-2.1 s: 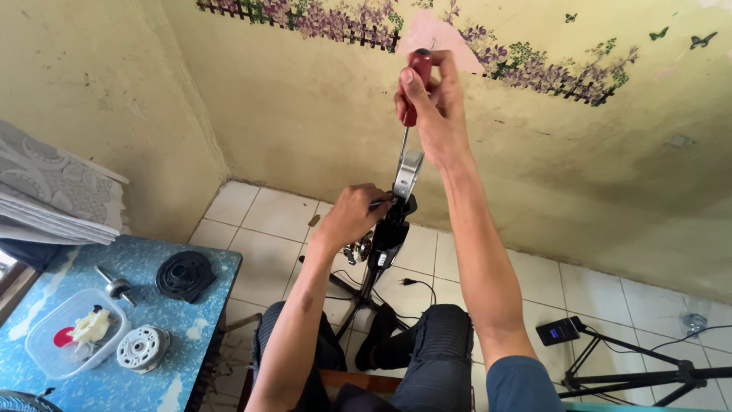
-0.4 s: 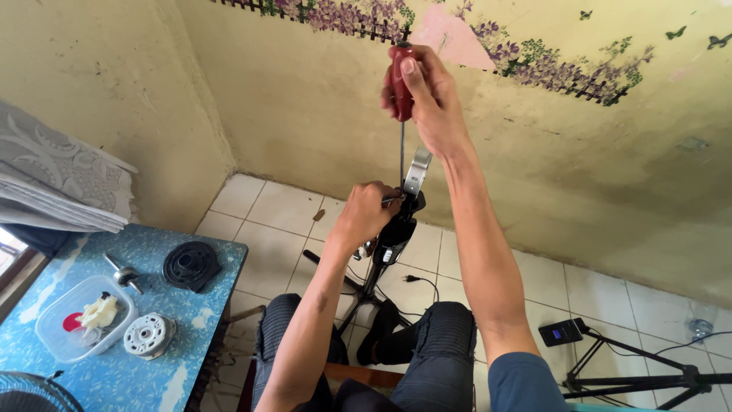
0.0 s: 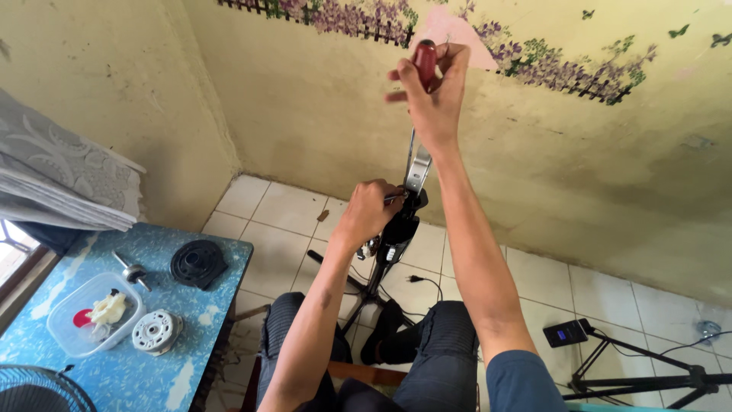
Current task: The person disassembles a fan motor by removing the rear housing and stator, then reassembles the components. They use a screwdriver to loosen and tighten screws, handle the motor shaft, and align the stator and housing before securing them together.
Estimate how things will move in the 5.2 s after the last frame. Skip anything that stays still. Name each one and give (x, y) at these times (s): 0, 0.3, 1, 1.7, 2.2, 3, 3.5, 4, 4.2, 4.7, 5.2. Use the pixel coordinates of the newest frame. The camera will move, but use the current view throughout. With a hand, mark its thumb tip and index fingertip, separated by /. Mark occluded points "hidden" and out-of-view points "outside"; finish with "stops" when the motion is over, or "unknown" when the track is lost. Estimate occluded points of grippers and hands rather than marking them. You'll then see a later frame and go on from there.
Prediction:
red-handled screwdriver: (421, 96) (413, 110) (420, 114) (413, 116) (413, 112) (436, 84) (423, 119) (441, 77) (416, 113) (425, 105) (412, 114)
left hand: (399, 201)/(400, 191) (398, 201)/(400, 193) (399, 202)/(400, 192) (399, 199)/(398, 193) (397, 197)/(398, 186) (386, 218)/(394, 202) (390, 216)/(395, 208) (378, 219)/(395, 213) stops
right hand: (404, 56)/(429, 48) (433, 57)/(402, 55) (425, 63)/(413, 54) (409, 67)/(416, 68) (412, 54)/(400, 50) (423, 49)/(431, 53) (414, 58)/(418, 54) (426, 34)/(441, 50) (417, 55)/(411, 55) (414, 75)/(440, 60) (417, 96)/(413, 76)

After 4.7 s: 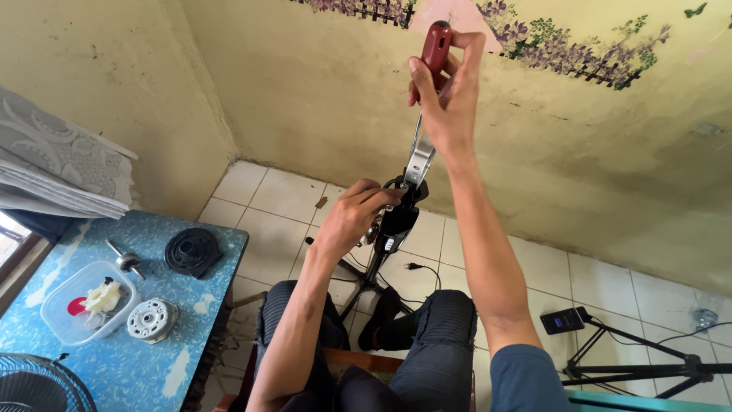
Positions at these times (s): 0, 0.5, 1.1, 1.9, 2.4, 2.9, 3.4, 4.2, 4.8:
red-handled screwdriver: (426, 92) (413, 100) (426, 96) (497, 196) (443, 233) (440, 234) (437, 227) (432, 219) (435, 213)
left hand: (375, 210)/(392, 201) (373, 210)/(391, 200) (375, 212)/(393, 200) (392, 214)/(396, 205) (368, 188)/(366, 181) (378, 198)/(376, 189) (391, 202)/(382, 186) (339, 172)/(355, 166) (399, 183)/(402, 167)
right hand: (415, 59)/(443, 43) (418, 82)/(414, 60) (425, 88)/(434, 84) (515, 185)/(514, 166) (438, 211)/(443, 205) (428, 212)/(431, 200) (419, 206)/(425, 194) (417, 195)/(422, 185) (420, 196)/(422, 192)

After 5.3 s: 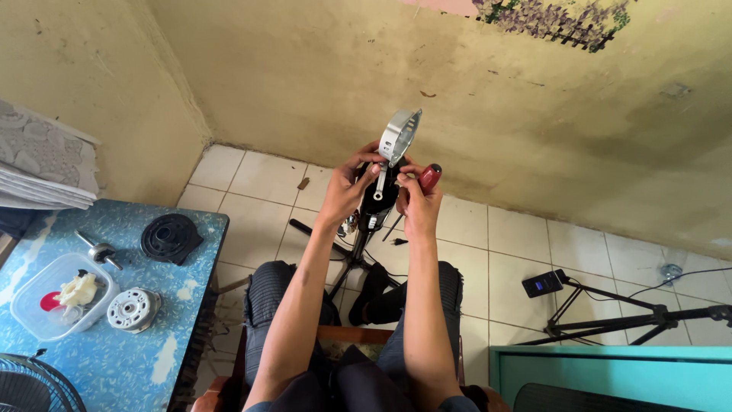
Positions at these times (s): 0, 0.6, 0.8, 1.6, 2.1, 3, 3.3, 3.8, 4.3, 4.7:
red-handled screwdriver: (419, 190) (419, 190) (421, 191) (420, 191) (431, 192) (152, 271) (155, 271) (142, 272) (143, 283) (141, 293)
left hand: (379, 168)/(384, 162) (376, 169)/(380, 150) (374, 172)/(381, 157) (369, 169)/(380, 161) (349, 182)/(348, 159) (110, 292)/(102, 289) (98, 297)/(100, 303) (89, 302)/(94, 308) (40, 313)/(41, 307) (79, 293)/(76, 284)
right hand: (403, 179)/(404, 174) (401, 180)/(402, 174) (402, 180)/(403, 175) (400, 175)/(403, 171) (413, 172)/(423, 165) (158, 274)/(160, 266) (152, 268)/(167, 261) (143, 274)/(149, 248) (140, 260)/(144, 249) (126, 264)/(136, 261)

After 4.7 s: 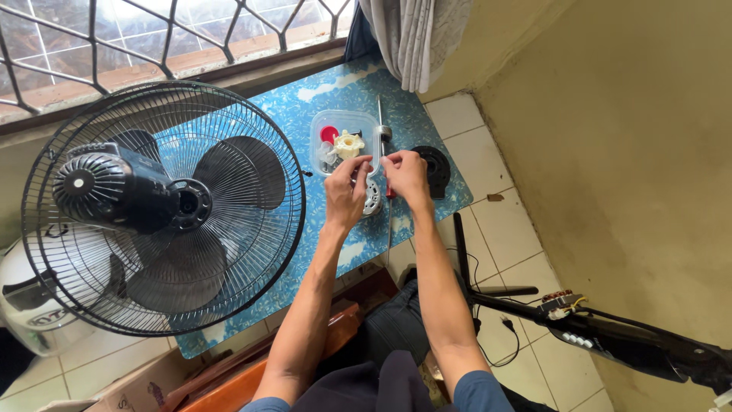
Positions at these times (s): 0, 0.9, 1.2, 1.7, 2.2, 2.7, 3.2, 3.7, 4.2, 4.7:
metal rotor with shaft: (383, 133) (389, 135) (412, 139) (479, 200) (599, 302) (638, 344) outside outside outside outside
left hand: (365, 163)/(369, 154) (372, 169)/(370, 153) (375, 167)/(370, 153) (462, 205)/(474, 193) (582, 307)/(587, 288) (617, 351)/(623, 322) outside outside outside outside
right hand: (384, 158)/(387, 161) (397, 150)/(389, 157) (421, 161)/(411, 168) (486, 237)/(471, 237) (611, 357)/(566, 324) (637, 388)/(618, 386) outside outside outside outside

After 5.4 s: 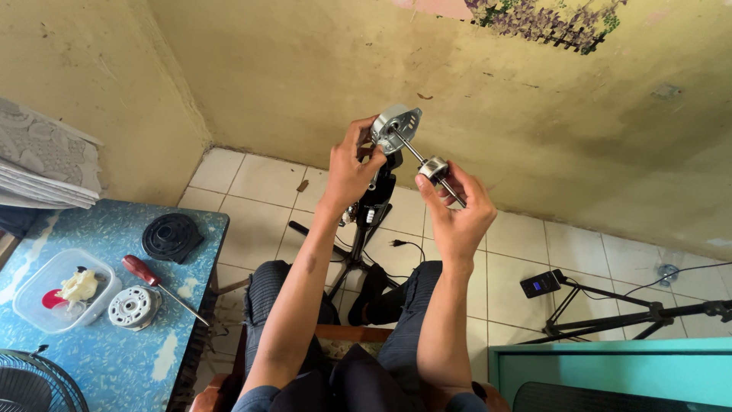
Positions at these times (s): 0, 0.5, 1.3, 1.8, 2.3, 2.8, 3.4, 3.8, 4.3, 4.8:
metal rotor with shaft: (432, 169) (418, 165) (409, 161) (409, 160) (415, 154) (417, 146) (419, 144) (410, 155) (399, 141) (403, 135)
right hand: (421, 178)/(445, 163) (405, 177)/(433, 154) (398, 171)/(423, 154) (399, 171)/(425, 155) (401, 164)/(429, 146) (406, 155)/(429, 135) (410, 154)/(430, 132) (398, 164)/(421, 154) (389, 148)/(408, 138) (406, 135)/(406, 140)

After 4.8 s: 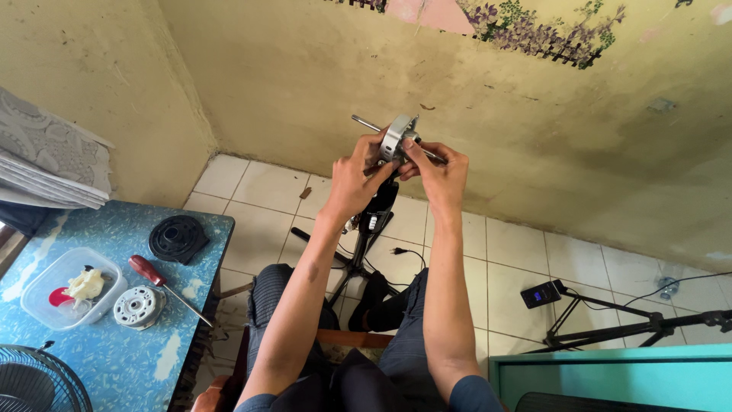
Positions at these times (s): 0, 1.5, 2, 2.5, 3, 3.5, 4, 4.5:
metal rotor with shaft: (408, 140) (409, 138) (390, 135) (390, 135) (390, 135) hidden hidden hidden
clear plastic container of small parts: (74, 288) (74, 288) (74, 288) (74, 288) (74, 288) (87, 280) (102, 281) (93, 289)
left hand: (390, 163)/(382, 137) (400, 161)/(383, 143) (394, 173)/(390, 161) (331, 178)/(330, 173) (162, 239)/(157, 238) (130, 303)/(123, 284) (134, 294)/(122, 286) (114, 310)/(95, 283)
right hand: (410, 141)/(410, 146) (406, 151)/(417, 134) (430, 143)/(439, 127) (373, 184)/(379, 198) (214, 242)/(212, 228) (133, 268)/(123, 268) (148, 273)/(139, 269) (151, 264)/(138, 270)

